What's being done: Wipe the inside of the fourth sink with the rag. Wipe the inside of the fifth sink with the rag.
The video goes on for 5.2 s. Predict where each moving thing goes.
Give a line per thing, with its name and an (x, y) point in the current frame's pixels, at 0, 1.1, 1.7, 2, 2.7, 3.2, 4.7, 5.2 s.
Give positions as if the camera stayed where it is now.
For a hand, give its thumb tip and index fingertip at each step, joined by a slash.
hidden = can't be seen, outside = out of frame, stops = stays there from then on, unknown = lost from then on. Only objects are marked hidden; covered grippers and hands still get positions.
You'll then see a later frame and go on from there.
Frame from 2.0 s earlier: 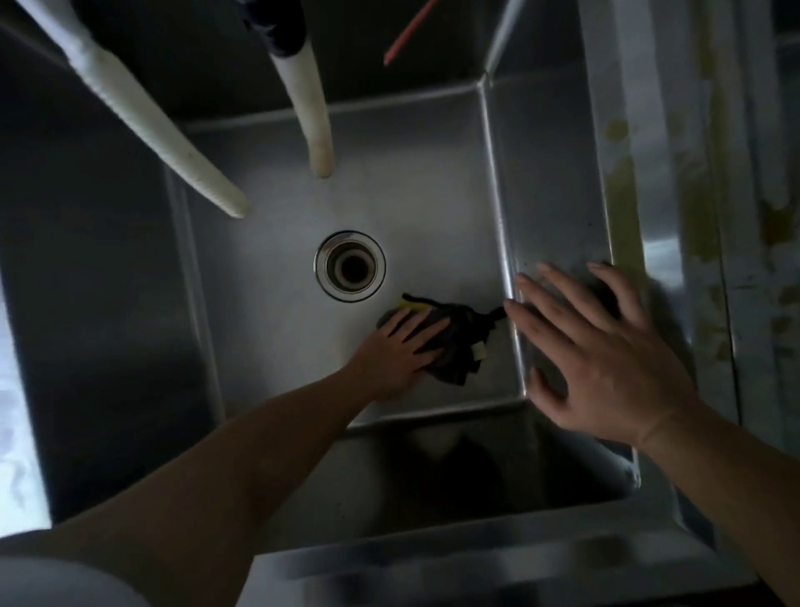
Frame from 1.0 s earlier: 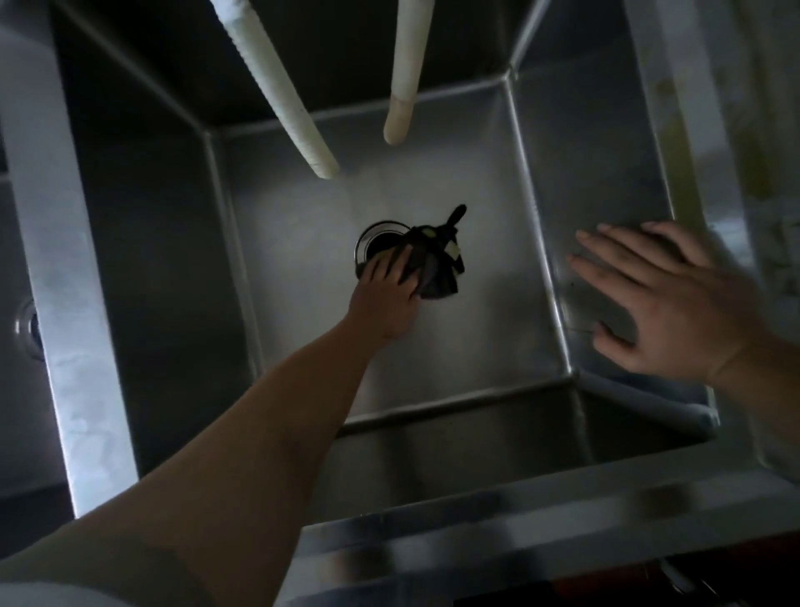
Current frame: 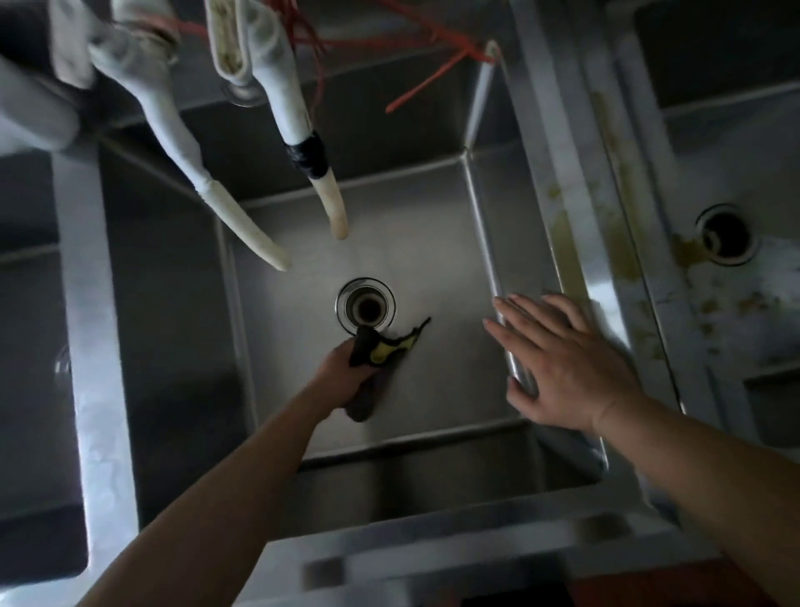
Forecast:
dark grey and yellow rag: (375, 363) (757, 478) outside outside outside outside (582, 98) (651, 377)
left hand: (377, 365)/(376, 352) outside outside outside outside outside (446, 491)/(421, 464) (483, 442)/(473, 432)
right hand: (511, 381)/(493, 318) (772, 368)/(642, 388) outside outside outside outside (519, 158)/(529, 90) (590, 434)/(594, 367)

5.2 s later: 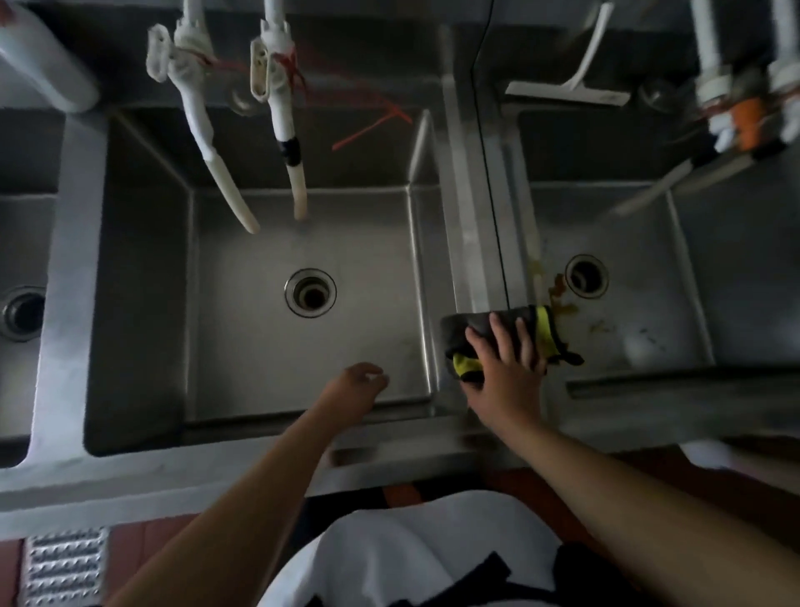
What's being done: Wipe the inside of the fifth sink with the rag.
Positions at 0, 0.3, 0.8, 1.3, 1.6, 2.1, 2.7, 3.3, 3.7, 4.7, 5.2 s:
dark grey and yellow rag: (502, 340) (430, 339) (341, 361) (386, 303) (392, 362) (353, 314) (395, 361) (479, 197) (493, 350) (570, 399) (563, 381)
left hand: (387, 380)/(381, 378) (402, 377)/(409, 337) (347, 348)/(344, 341) (396, 329)/(412, 308) (378, 394)/(402, 390) (340, 328)/(368, 316) (396, 357)/(402, 342) (474, 196)/(472, 182) (474, 341)/(485, 331) (512, 392)/(508, 375) (486, 331)/(476, 306)
right hand: (462, 381)/(469, 332) (426, 351)/(428, 334) (451, 317)/(467, 290) (465, 332)/(483, 295) (466, 333)/(483, 295) (464, 333)/(483, 295) (465, 335)/(481, 297) (548, 353)/(546, 311) (597, 347)/(587, 319) (546, 426)/(551, 359) (526, 416)/(555, 349)

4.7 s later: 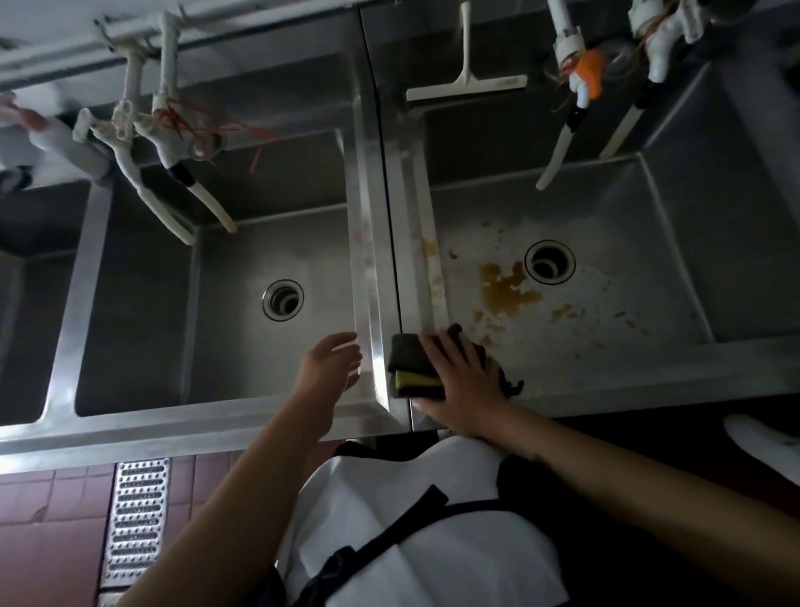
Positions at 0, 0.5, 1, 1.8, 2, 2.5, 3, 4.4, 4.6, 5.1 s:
dark grey and yellow rag: (438, 365) (432, 349) (411, 207) (416, 271) (420, 284) (401, 125) (419, 286) (486, 392) (546, 361) (581, 344)
left hand: (358, 354)/(363, 341) (358, 306)/(354, 286) (367, 234)/(357, 209) (366, 232)/(357, 211) (366, 233)/(355, 211) (367, 234)/(357, 212) (366, 235)/(356, 212) (426, 420)/(400, 375) (446, 416)/(413, 374) (425, 280)/(395, 239)
right hand: (411, 391)/(419, 329) (387, 380)/(430, 321) (374, 230)/(415, 188) (396, 288)/(422, 249) (404, 293)/(421, 266) (386, 139)/(404, 107) (408, 301)/(421, 256) (480, 414)/(459, 364) (537, 378)/(533, 344) (577, 357)/(588, 350)

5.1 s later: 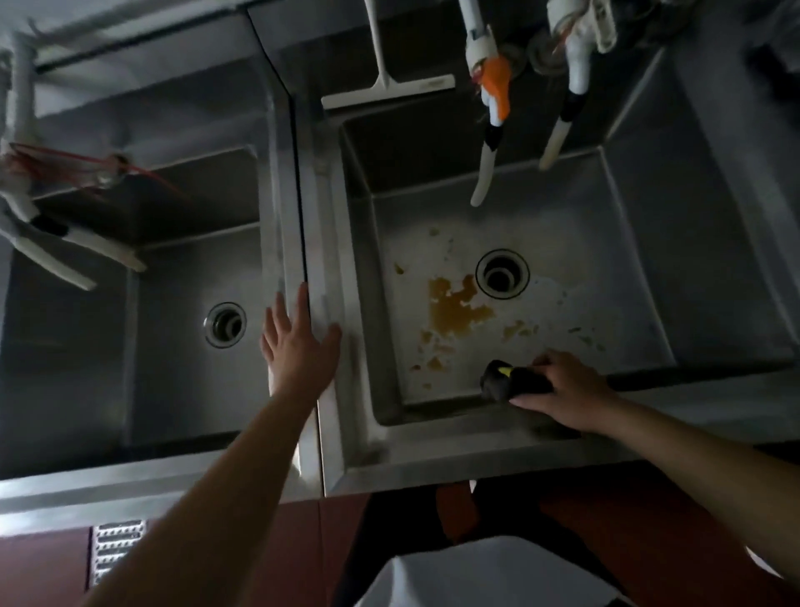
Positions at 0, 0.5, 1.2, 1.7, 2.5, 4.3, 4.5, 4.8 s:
dark grey and yellow rag: (514, 382) (489, 226) (429, 276) (418, 268) (409, 226) (553, 242) (523, 279) (580, 250)
left hand: (337, 324)/(300, 282) (345, 218)/(322, 193) (347, 221)/(324, 191) (346, 220)/(322, 191) (347, 220)/(325, 190) (445, 352)/(422, 310) stops
right hand: (506, 400)/(523, 387) (502, 234)/(503, 216) (426, 298)/(414, 278) (411, 294)/(397, 274) (393, 242)/(388, 227) (535, 253)/(541, 264) (556, 264)/(545, 272) (579, 233)/(579, 234)

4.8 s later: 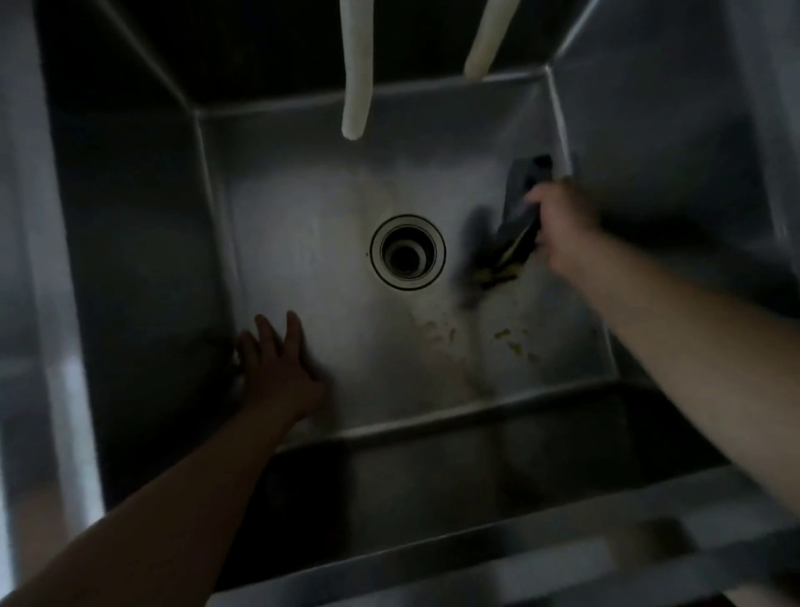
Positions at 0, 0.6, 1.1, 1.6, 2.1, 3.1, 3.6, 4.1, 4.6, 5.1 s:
dark grey and yellow rag: (518, 225) (410, 161) (424, 340) (570, 241) (493, 315) (549, 359) (414, 299) (450, 414) (295, 449) (513, 425)
left hand: (317, 381)/(289, 311) (333, 375)/(289, 308) (332, 379)/(289, 312) (357, 375)/(310, 305) (360, 377)/(312, 305) (352, 371)/(305, 300) (338, 353)/(307, 299) (247, 556)/(280, 470) (107, 537)/(79, 461) (107, 546)/(81, 464)
right hand: (519, 200)/(516, 200) (381, 204)/(373, 155) (426, 371)/(396, 368) (543, 259)/(528, 239) (496, 347)/(459, 306) (525, 333)/(537, 334) (406, 289)/(417, 242) (441, 434)/(426, 403) (273, 460)/(278, 437) (510, 429)/(500, 423)

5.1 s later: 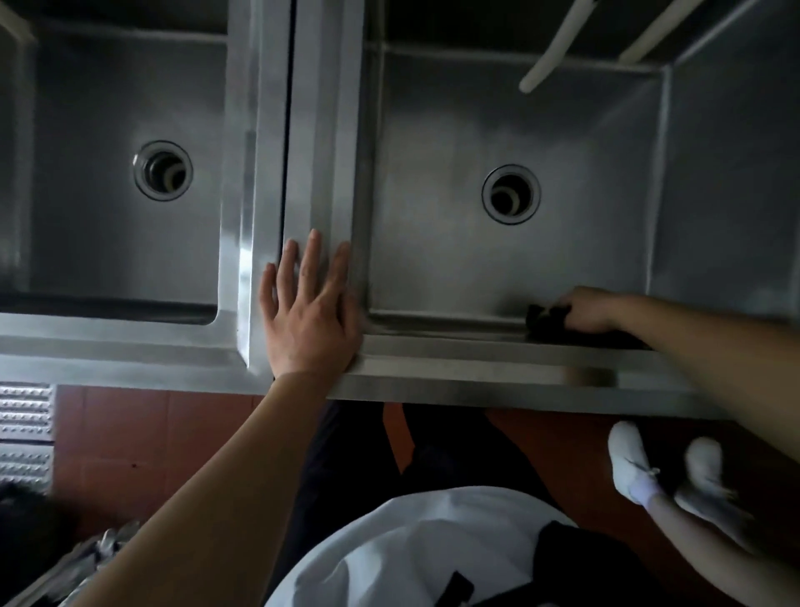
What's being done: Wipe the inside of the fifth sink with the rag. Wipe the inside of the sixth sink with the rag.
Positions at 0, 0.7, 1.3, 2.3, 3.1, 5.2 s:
dark grey and yellow rag: (569, 324) (449, 328) (683, 342) (781, 201) (767, 151) (434, 135)
left hand: (348, 293)/(341, 246) (344, 329)/(354, 262) (650, 317)/(737, 274) (783, 231)/outside (798, 185)/(790, 138) (452, 152)/(458, 140)
right hand: (567, 324)/(557, 324) (494, 357)/(472, 319) (767, 357)/(790, 305) (793, 193)/outside (750, 188)/(791, 97) (582, 292)/(590, 270)

